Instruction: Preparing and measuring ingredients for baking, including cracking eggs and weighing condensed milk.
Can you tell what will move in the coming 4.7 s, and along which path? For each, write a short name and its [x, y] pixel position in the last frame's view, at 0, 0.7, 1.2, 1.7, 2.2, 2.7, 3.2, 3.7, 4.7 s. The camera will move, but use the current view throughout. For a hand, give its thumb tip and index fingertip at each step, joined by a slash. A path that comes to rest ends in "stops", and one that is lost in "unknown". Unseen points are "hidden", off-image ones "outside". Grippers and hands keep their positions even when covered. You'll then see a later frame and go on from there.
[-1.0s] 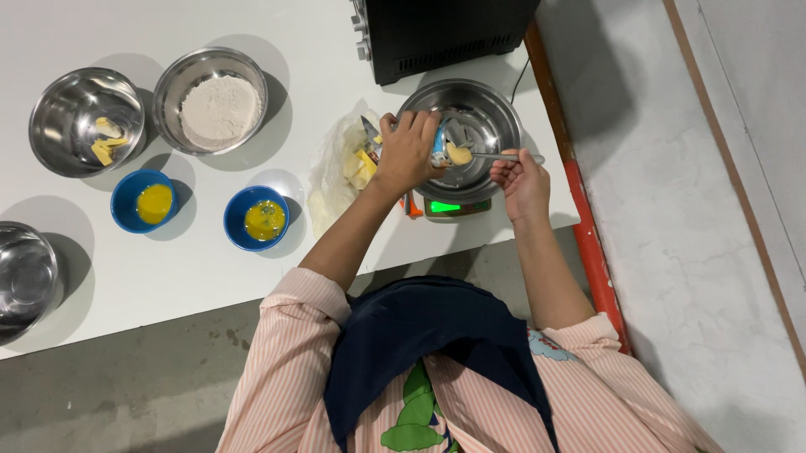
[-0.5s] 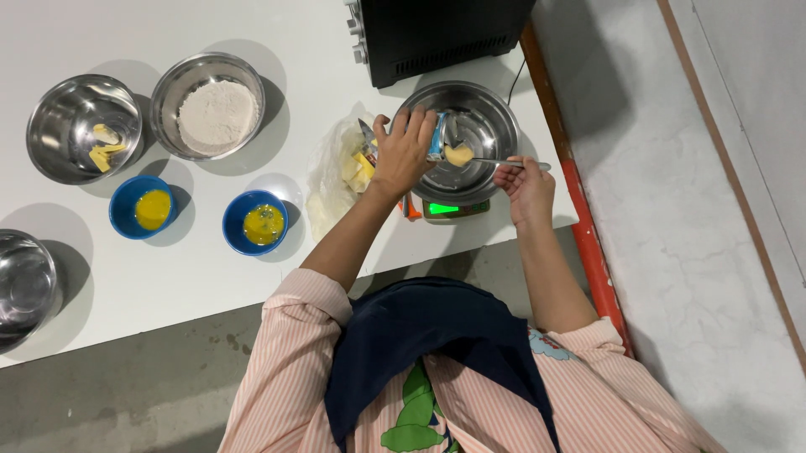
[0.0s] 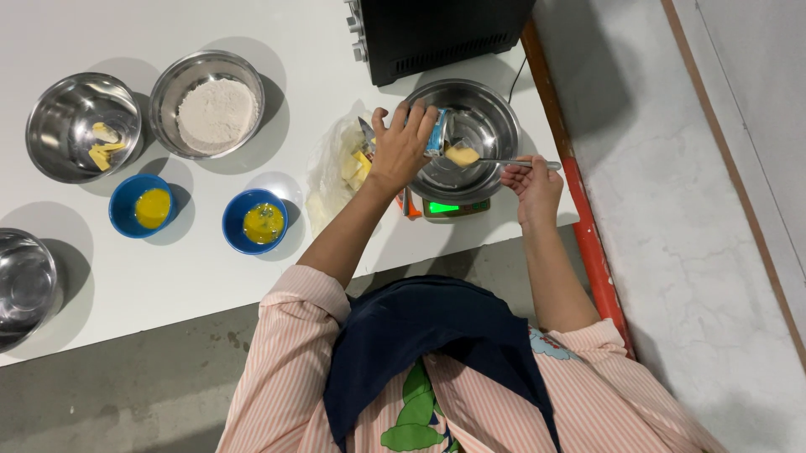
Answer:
condensed milk can: [422, 132] [350, 146] [294, 198] [296, 202] [300, 203] [300, 207] [298, 207] [298, 211] [221, 275]
metal spoon: [496, 161] [516, 149] [455, 153] [453, 162] [463, 148] [468, 161] [488, 157] [488, 143] [250, 278]
left hand: [429, 155]/[433, 108] [374, 165]/[328, 133] [318, 205]/[267, 191] [321, 210]/[272, 193] [327, 211]/[277, 194] [327, 214]/[278, 196] [326, 215]/[278, 196] [325, 219]/[275, 201] [252, 284]/[189, 268]
right hand: [539, 155]/[520, 160] [560, 153]/[540, 155] [467, 163]/[463, 155] [457, 169]/[455, 162] [469, 165]/[466, 157] [475, 164]/[472, 157] [495, 150]/[492, 155] [509, 134]/[499, 139] [285, 278]/[278, 271]

